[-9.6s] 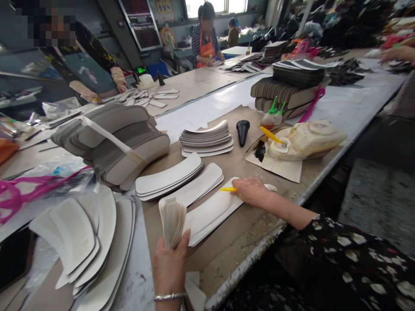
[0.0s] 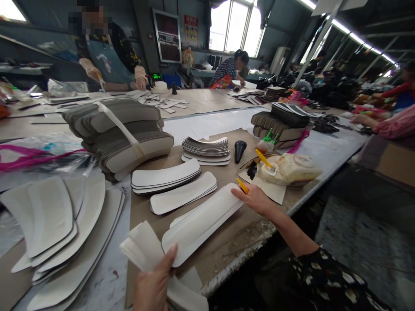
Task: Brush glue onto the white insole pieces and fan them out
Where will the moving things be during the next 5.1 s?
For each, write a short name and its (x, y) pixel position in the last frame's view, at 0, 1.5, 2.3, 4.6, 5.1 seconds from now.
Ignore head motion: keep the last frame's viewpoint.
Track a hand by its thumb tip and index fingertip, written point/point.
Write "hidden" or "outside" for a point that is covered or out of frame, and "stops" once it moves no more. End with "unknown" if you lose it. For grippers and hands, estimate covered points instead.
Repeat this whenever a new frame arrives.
yellow-handled glue brush: (244, 187) (233, 203) (213, 220) (284, 163) (293, 163)
bundle of thin white strips: (154, 263) (133, 305) (131, 290) hidden hidden
white curved insole piece: (202, 223) (197, 225) (186, 217) (188, 191) (188, 191)
single thin white strip: (202, 221) (185, 230) (176, 224) hidden hidden
left hand: (173, 242)/(167, 245) (146, 268)/(143, 260) (147, 262)/(142, 256) unknown
right hand: (233, 190)/(239, 197) (219, 198)/(224, 200) (194, 206)/(207, 212) (279, 164)/(279, 163) (287, 162)/(284, 163)

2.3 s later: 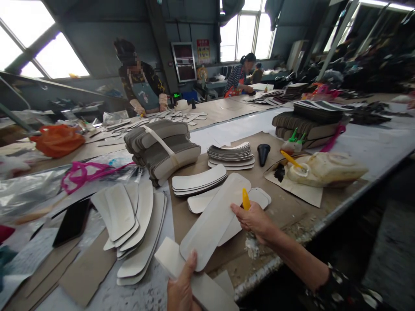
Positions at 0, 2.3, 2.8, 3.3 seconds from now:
yellow-handled glue brush: (248, 216) (316, 162) (326, 162) (300, 192)
bundle of thin white strips: (185, 272) hidden hidden (205, 238)
white curved insole piece: (215, 220) (215, 195) stops
right hand: (230, 203)/(241, 210) (310, 163)/(310, 163) (319, 161)/(316, 163) (293, 188)/(291, 191)

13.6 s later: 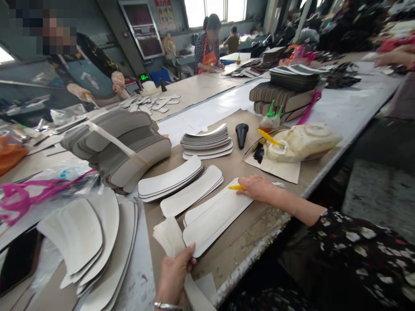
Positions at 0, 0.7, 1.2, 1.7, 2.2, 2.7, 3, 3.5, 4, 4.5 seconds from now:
yellow-handled glue brush: (240, 187) (258, 187) (257, 196) (251, 202) (251, 199) (250, 198) (250, 198) (250, 199) (272, 210) (264, 204)
bundle of thin white strips: (175, 249) (174, 259) (173, 267) (175, 268) (177, 269) (177, 269) (177, 268) (179, 266) (185, 297) (179, 273)
white curved insole piece: (217, 218) (218, 225) (221, 232) (221, 232) (220, 230) (219, 233) (218, 232) (219, 234) (223, 241) (222, 243)
single thin white strip: (217, 217) (217, 223) (220, 230) (220, 230) (219, 229) (219, 231) (218, 230) (219, 233) (223, 240) (221, 241)
right hand: (236, 192)/(242, 187) (247, 194)/(258, 197) (247, 199)/(255, 204) (243, 207)/(250, 205) (242, 204)/(248, 205) (242, 205)/(248, 205) (241, 205)/(247, 206) (242, 205)/(247, 207) (249, 207)/(257, 210) (256, 203)/(254, 201)

